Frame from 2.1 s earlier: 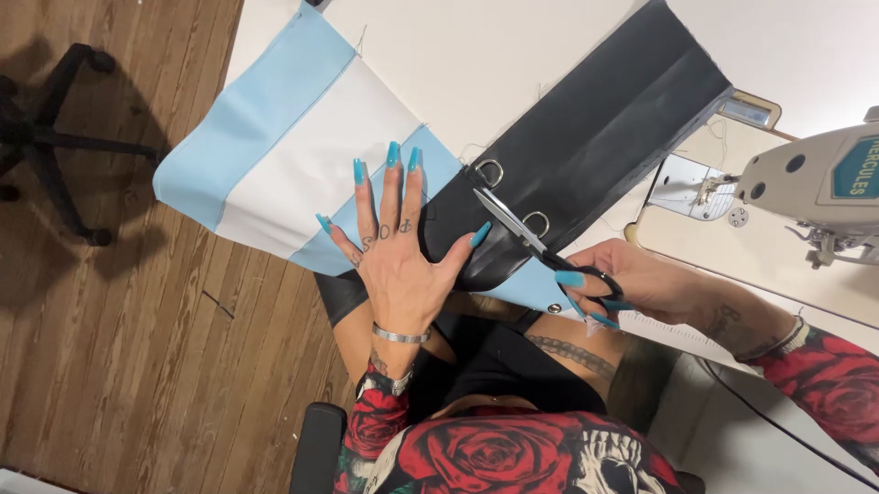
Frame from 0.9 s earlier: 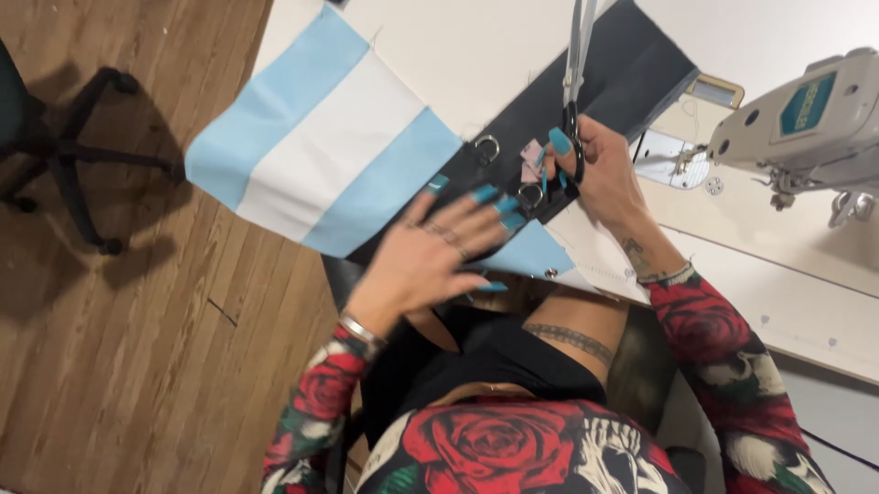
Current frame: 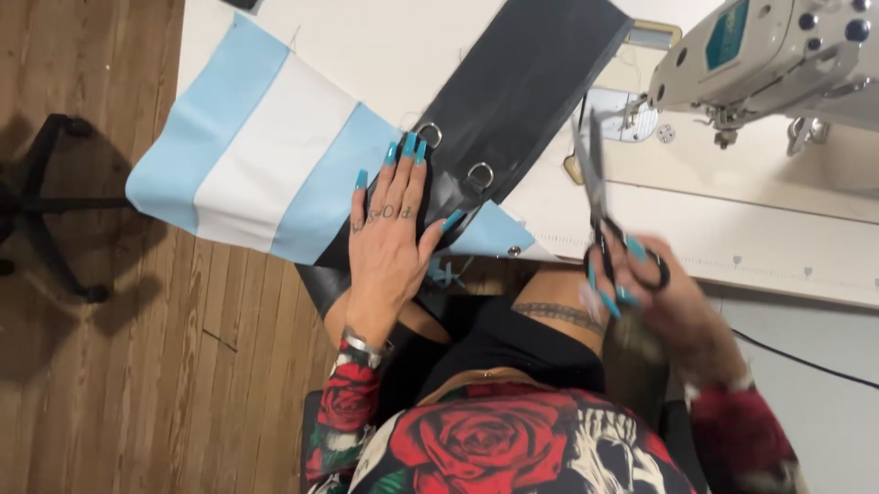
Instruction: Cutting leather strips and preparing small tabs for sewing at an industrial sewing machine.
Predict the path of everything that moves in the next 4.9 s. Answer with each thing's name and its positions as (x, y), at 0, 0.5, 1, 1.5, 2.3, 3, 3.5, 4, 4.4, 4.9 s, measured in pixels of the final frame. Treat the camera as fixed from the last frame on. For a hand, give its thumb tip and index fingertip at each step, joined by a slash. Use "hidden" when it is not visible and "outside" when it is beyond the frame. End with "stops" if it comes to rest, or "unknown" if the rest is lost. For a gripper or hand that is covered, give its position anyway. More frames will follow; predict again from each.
black-handled metal scissors: (600, 220) (525, 119) (526, 124) (440, 222) (439, 214) (443, 46) outside outside hidden hidden
blue, white and black leather garment panel: (405, 213) (403, 204) (395, 210) (395, 210) (395, 210) (395, 210) (394, 220) (405, 224) (389, 239) (414, 225)
left hand: (445, 220)/(420, 164) (441, 126)/(389, 122) (378, 94)/(377, 110) (357, 84)/(367, 108) (310, 81)/(325, 81) (134, 216)/(96, 197) (324, 227)/(282, 182) (334, 216)/(294, 164) (334, 217)/(294, 165) (431, 179)/(405, 115)
right hand: (607, 248)/(606, 291) (513, 163)/(499, 181) (526, 181)/(513, 180) (488, 212)/(446, 274) (467, 218)/(442, 253) (419, 88)/(448, 116) outside (415, 79)/(425, 74) (425, 126)/(443, 139) (479, 22)/(496, 40)

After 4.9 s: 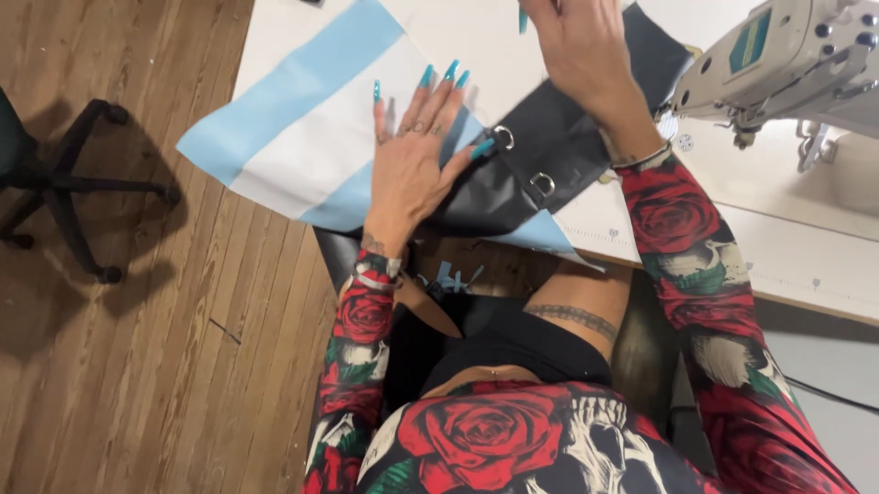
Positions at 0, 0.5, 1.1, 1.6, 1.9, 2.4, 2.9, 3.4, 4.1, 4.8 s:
blue, white and black leather garment panel: (460, 185) (456, 191) (453, 199) (459, 197) (460, 201) (461, 202) (454, 203) (451, 193) (462, 208) (466, 189)
left hand: (477, 149)/(459, 89) (489, 143)/(447, 85) (491, 162)/(454, 82) (498, 162)/(450, 80) (497, 166)/(463, 90) (498, 164)/(447, 80) (496, 164)/(450, 83) (442, 113)/(437, 71) (435, 119)/(423, 75) (282, 179)/(246, 164)
right hand: (537, 8)/(550, 25) (481, 90)/(486, 68) (485, 105)/(492, 110) (466, 114)/(483, 135) (475, 55)/(509, 52) (493, 136)/(499, 113) (484, 62)/(508, 83) (567, 176)/(576, 154) (609, 275)/(607, 273) (524, 261)/(540, 205)

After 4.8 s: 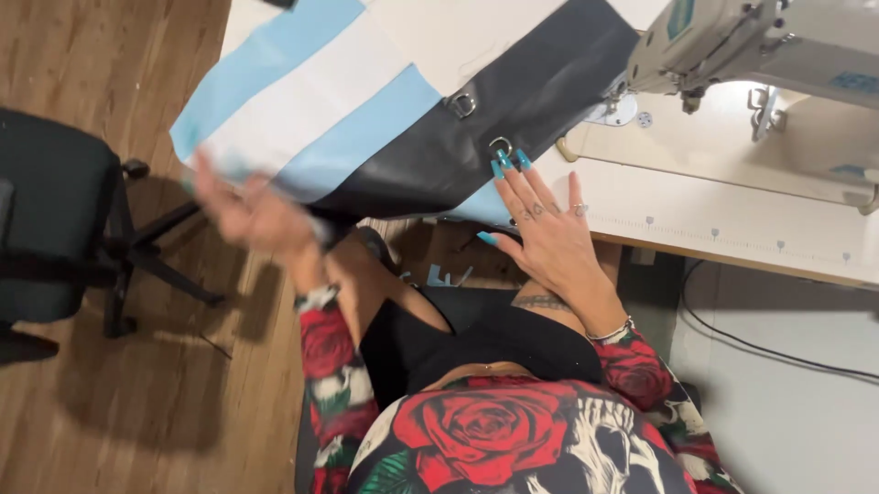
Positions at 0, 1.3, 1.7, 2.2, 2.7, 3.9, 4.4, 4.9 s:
blue, white and black leather garment panel: (419, 158) (327, 268) (395, 269) (392, 198) (371, 168) (382, 241) (410, 206) (436, 137)
left hand: (248, 164)/(211, 150) (242, 343)/(251, 325) (252, 298)/(207, 287) (236, 241)/(205, 249) (236, 187)/(212, 174) (311, 155)/(346, 66) (270, 149)/(290, 124) (372, 84)/(388, 48)
right hand: (489, 236)/(499, 180) (411, 223)/(385, 161) (547, 219)/(539, 167) (579, 214)/(541, 177) (615, 217)/(589, 179) (537, 225)/(466, 91) (476, 170)/(493, 163) unknown

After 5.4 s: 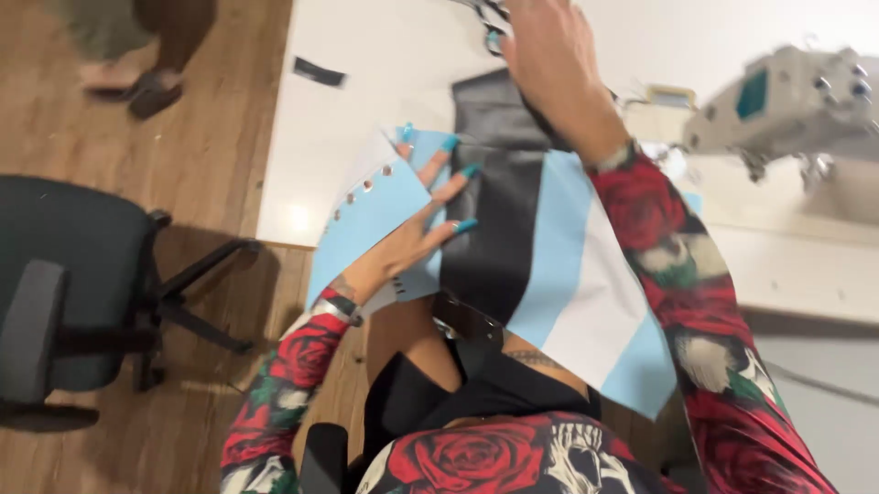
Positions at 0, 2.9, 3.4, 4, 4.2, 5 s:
black-handled metal scissors: (489, 19) hidden (552, 206) (750, 273) (799, 265) (827, 272)
blue, white and black leather garment panel: (494, 220) (434, 112) (416, 121) (455, 159) stops
left hand: (460, 231)/(466, 178) (470, 47)/(472, 3) (422, 174)/(425, 126) (600, 173)/(604, 101) (681, 177)/(674, 117) (691, 275)/(686, 216)

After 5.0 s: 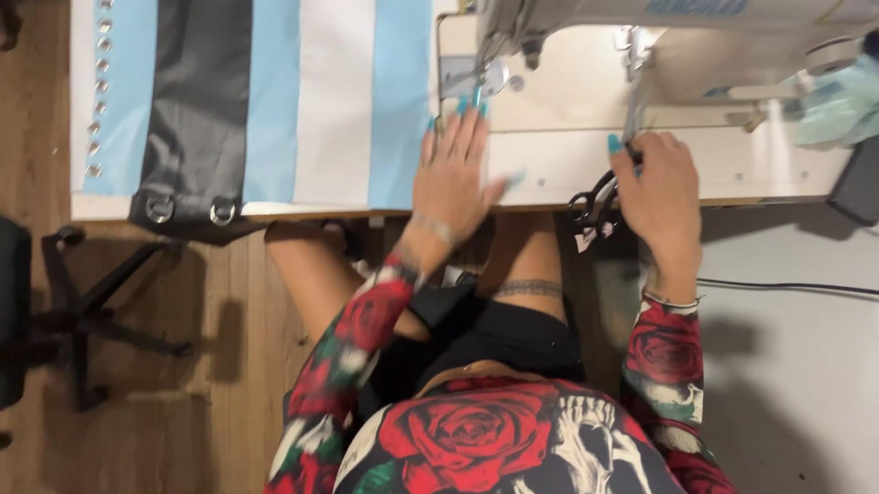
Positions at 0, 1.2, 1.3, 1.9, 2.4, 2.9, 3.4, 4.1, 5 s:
black-handled metal scissors: (625, 154) (639, 127) (639, 127) (639, 127) (639, 127) (639, 127) (639, 127) (645, 124) (650, 145)
small black leather strip: hidden (563, 204) (539, 210) (488, 205) (463, 200) (481, 209) (465, 209) (444, 199) (421, 183)
left hand: (511, 181)/(490, 121) (511, 222)/(531, 203) (521, 231)/(528, 224) (458, 210)/(476, 213) (452, 211)/(467, 201) (466, 214)/(477, 204) (437, 214)/(467, 208) (418, 199)/(434, 213) (410, 182)/(418, 186)
right hand: (618, 149)/(635, 157) (590, 171)/(550, 142) (550, 178)/(512, 155) (509, 179)/(485, 186) (485, 232)/(463, 184) (490, 178)/(470, 168) (481, 181)/(470, 186) (634, 164)/(655, 150) (657, 192)/(682, 179)

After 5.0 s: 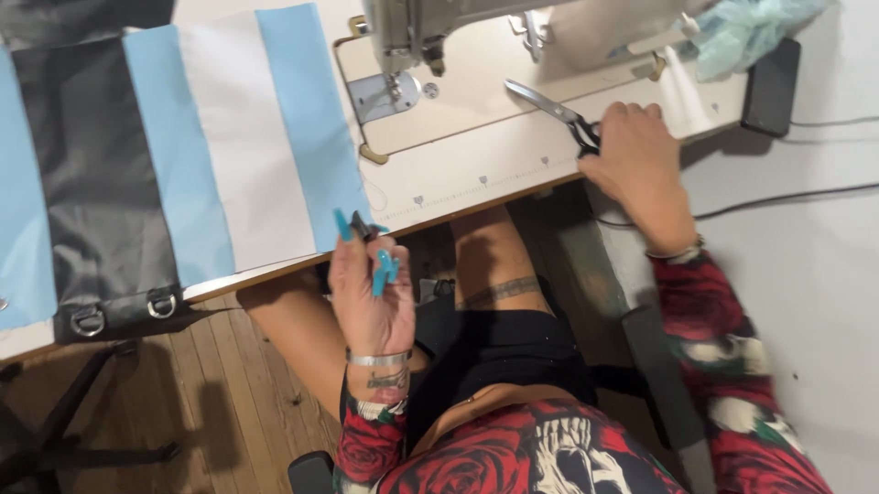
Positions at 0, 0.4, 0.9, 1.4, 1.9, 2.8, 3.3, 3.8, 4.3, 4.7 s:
black-handled metal scissors: (571, 121) (559, 229) (541, 265) (586, 261) (602, 233) (697, 160) (671, 81) (636, 108) stops
small black leather strip: (361, 226) (390, 199) (479, 182) (504, 175) (553, 179) (455, 197) (217, 385) (499, 225) (501, 218) (490, 205)
left hand: (349, 229)/(358, 231) (375, 205)/(389, 214) (456, 179)/(474, 198) (482, 174)/(499, 191) (533, 175)/(548, 197) (458, 222)/(450, 214) (216, 408)/(229, 409) (482, 234)/(487, 237) (467, 231)/(482, 246) (459, 209)/(478, 223)
right hand: (591, 163)/(610, 144) (577, 268)/(561, 260) (613, 304)/(544, 312) (657, 291)/(584, 306) (661, 268)/(579, 287) (679, 214)/(696, 199) (714, 87)/(709, 70) (504, 221)/(505, 202) (526, 190)/(498, 202) (539, 169)/(517, 161)

